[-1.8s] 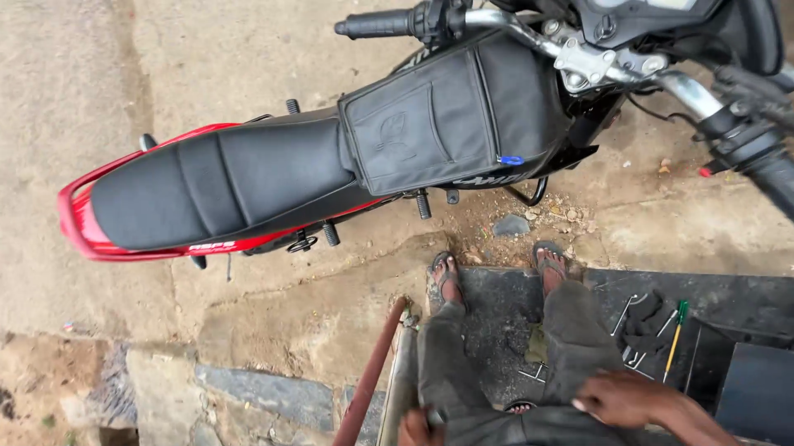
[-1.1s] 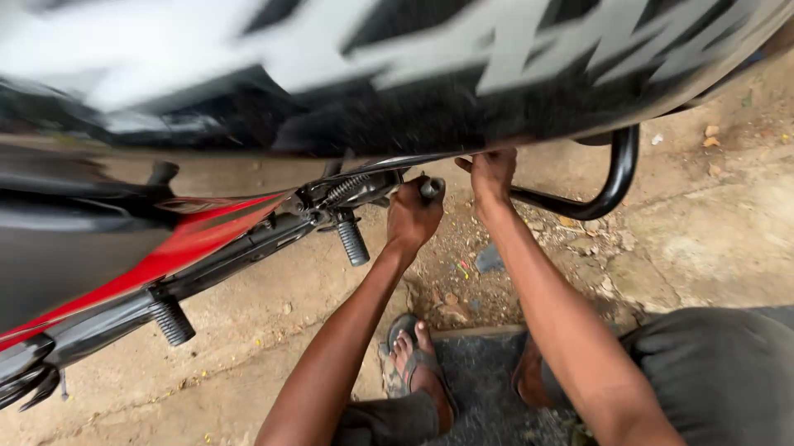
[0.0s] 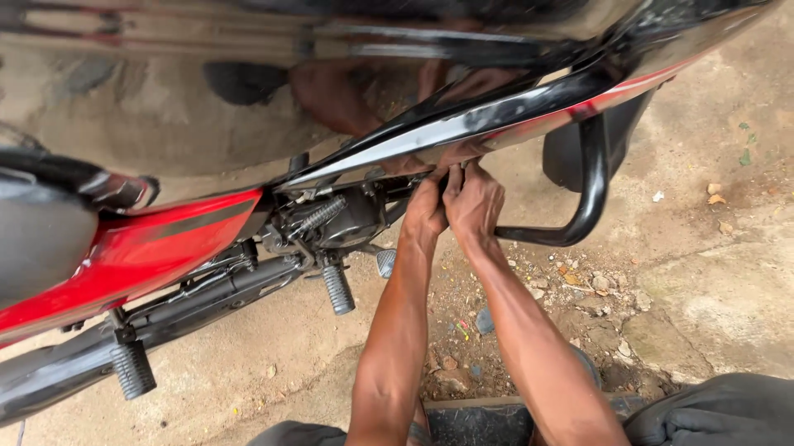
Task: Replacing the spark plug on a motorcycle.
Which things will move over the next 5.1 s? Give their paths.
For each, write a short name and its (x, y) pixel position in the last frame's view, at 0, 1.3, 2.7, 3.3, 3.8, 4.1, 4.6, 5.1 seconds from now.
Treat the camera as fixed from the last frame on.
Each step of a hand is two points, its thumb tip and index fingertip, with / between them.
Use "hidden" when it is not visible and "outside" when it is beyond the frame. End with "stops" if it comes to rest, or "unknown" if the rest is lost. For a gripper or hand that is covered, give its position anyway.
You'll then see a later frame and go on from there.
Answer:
green-handled screwdriver: hidden (453, 212) (431, 184) hidden hidden hidden hidden hidden
left hand: (449, 164)/(461, 160) (467, 182)/(467, 184) (444, 187)/(438, 201) (430, 176)/(433, 193) (454, 175)/(452, 165) (456, 180)/(452, 174) (461, 173)/(447, 188) (459, 180)/(450, 188)
right hand: (458, 163)/(462, 173) (473, 186)/(477, 181) (468, 160)/(456, 172) (470, 159)/(454, 169) (463, 165)/(454, 165) (471, 172)/(455, 169) (461, 160)/(444, 156) (461, 164)/(446, 161)

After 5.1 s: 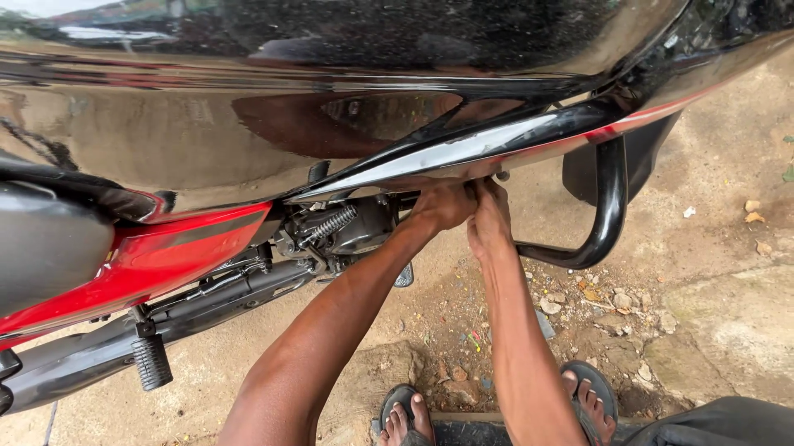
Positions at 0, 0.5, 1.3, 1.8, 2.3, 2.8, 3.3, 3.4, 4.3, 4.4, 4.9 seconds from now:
left hand: (476, 189)/(467, 197) (477, 193)/(472, 180) (478, 210)/(476, 195) (462, 221)/(467, 230) (461, 244)/(452, 198) (470, 306)/(465, 296) (465, 228)/(468, 236) (465, 221)/(467, 228) (486, 178)/(482, 181) (483, 181)/(482, 182) (471, 182)/(474, 182)
right hand: (477, 174)/(463, 171) (479, 176)/(465, 172) (415, 233)/(412, 253) (406, 259)/(434, 265) (406, 274)/(434, 276) (398, 290)/(419, 287) (477, 212)/(471, 231) (494, 220)/(487, 234) (564, 239)/(568, 242) (578, 251)/(585, 250) (511, 219)/(508, 205)

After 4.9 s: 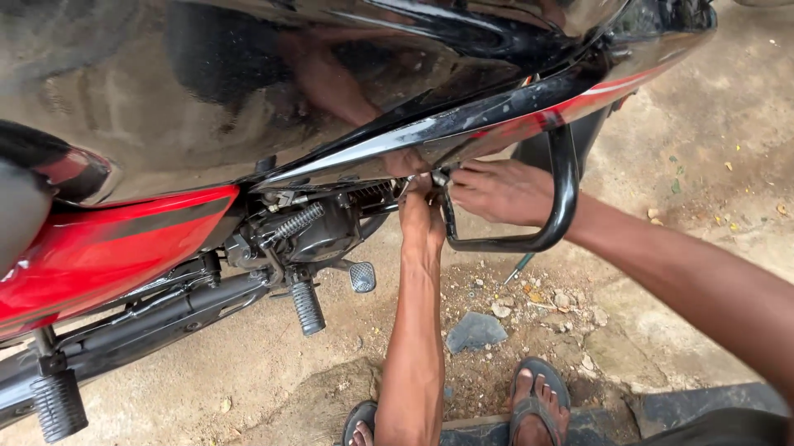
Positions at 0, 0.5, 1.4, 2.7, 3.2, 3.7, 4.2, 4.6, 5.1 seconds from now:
right hand: (464, 202)/(460, 190) (447, 186)/(458, 191) (448, 186)/(456, 185) (444, 188)/(457, 185) (449, 187)/(457, 182) (479, 192)/(465, 184) (477, 197)/(455, 186) (466, 191)/(448, 172) (451, 185)/(448, 174)

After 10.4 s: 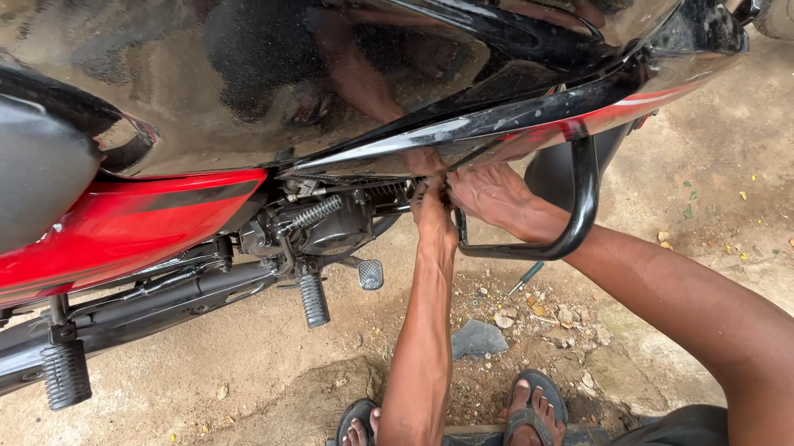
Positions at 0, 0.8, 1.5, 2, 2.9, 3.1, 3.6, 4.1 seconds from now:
tubular metal spark plug socket: hidden hidden hidden hidden (462, 186) (441, 178) stops
left hand: (439, 175)/(441, 178) (440, 175)/(442, 181) (439, 179)/(443, 180) (440, 177)/(444, 181) (451, 173)/(446, 178) stops
right hand: (460, 191)/(469, 182) (465, 191)/(466, 182) (461, 192)/(470, 188) (464, 189)/(467, 181) (474, 198)/(483, 199) (477, 191)/(481, 201) (472, 197)/(479, 181) (479, 201)/(480, 215)

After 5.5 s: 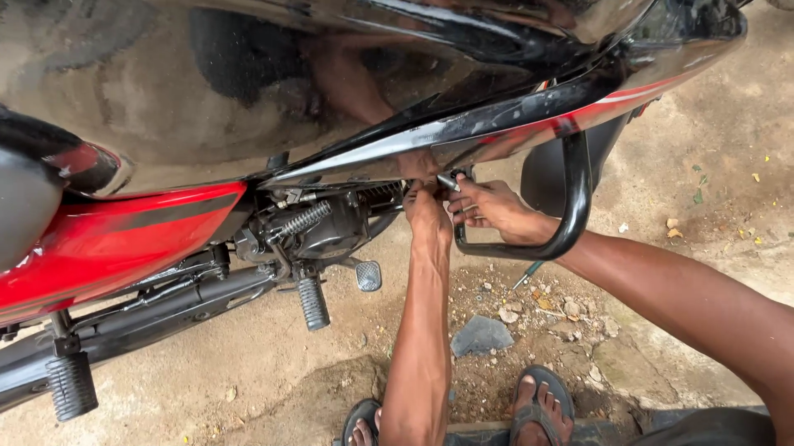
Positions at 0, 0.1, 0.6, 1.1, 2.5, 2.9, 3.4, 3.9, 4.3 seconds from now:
tubular metal spark plug socket: (448, 182) (450, 181) (451, 190) (454, 196) (547, 313) (546, 304) stops
right hand: (460, 181)/(452, 202) (461, 178)/(453, 200) (462, 185)/(454, 202) (464, 194)/(457, 208) (553, 306)/(581, 308) (552, 299)/(583, 299) (548, 297)/(574, 292) stops

